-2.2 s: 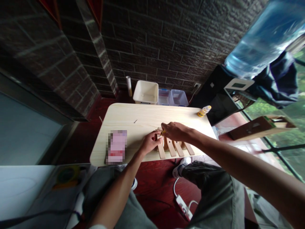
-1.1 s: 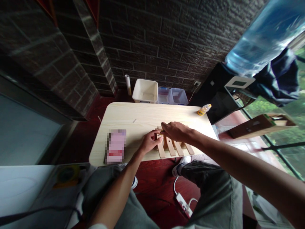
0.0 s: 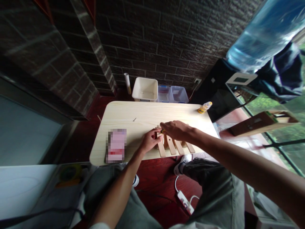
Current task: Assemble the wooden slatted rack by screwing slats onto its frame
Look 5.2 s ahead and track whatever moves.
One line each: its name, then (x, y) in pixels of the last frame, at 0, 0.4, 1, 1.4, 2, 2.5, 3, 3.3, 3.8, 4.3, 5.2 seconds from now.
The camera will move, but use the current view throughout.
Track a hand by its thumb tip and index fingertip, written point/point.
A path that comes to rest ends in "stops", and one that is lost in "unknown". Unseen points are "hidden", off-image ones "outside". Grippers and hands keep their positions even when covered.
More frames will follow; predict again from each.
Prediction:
left hand: (162, 137)/(161, 132) (162, 137)/(161, 132) (162, 137)/(161, 132) (162, 137)/(160, 132) (161, 138)/(160, 133) (161, 137)/(160, 132) (161, 137)/(161, 132) (161, 137)/(161, 132) (162, 137)/(161, 132) (161, 137)/(161, 132) (159, 137)/(157, 139)

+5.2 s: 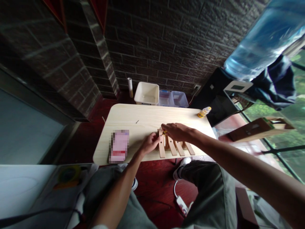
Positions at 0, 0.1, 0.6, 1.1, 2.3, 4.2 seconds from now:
wooden slatted rack: (174, 144) (174, 144) (175, 144) (176, 153) (181, 156) (187, 140)
yellow-handled screwdriver: (164, 132) (164, 132) (165, 133) (166, 160) (169, 136) (194, 146)
left hand: (162, 138)/(159, 140) (162, 138)/(160, 140) (163, 139)/(160, 142) (161, 161)/(159, 162) (165, 154)/(159, 147) (189, 157)/(182, 150)
right hand: (168, 133)/(165, 131) (167, 133)/(165, 131) (166, 135)/(166, 131) (170, 163)/(164, 159) (168, 141)/(169, 137) (192, 151)/(192, 150)

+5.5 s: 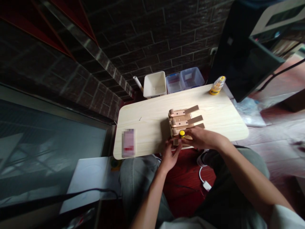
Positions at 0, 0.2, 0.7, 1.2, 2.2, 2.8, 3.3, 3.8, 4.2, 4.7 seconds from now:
wooden slatted rack: (183, 125) (180, 120) stops
yellow-handled screwdriver: (182, 134) (179, 124) (183, 127) (183, 128) hidden (183, 125) (183, 128) stops
left hand: (180, 147)/(179, 139) (180, 141)/(177, 133) stops
right hand: (181, 141)/(183, 141) (180, 133)/(182, 132) (183, 133)/(182, 131) (182, 130)/(186, 128) (180, 131)/(178, 134) (183, 130)/(179, 133) (185, 133)/(179, 133) (185, 132)/(179, 133) (189, 129)/(182, 130) (191, 129)/(181, 131)

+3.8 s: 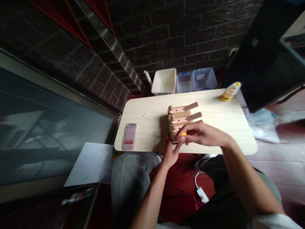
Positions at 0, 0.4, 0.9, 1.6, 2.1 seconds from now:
right hand: (185, 141)/(178, 139) (190, 138)/(183, 136) (191, 138)/(180, 138) (185, 138)/(179, 137) (186, 138)/(178, 134)

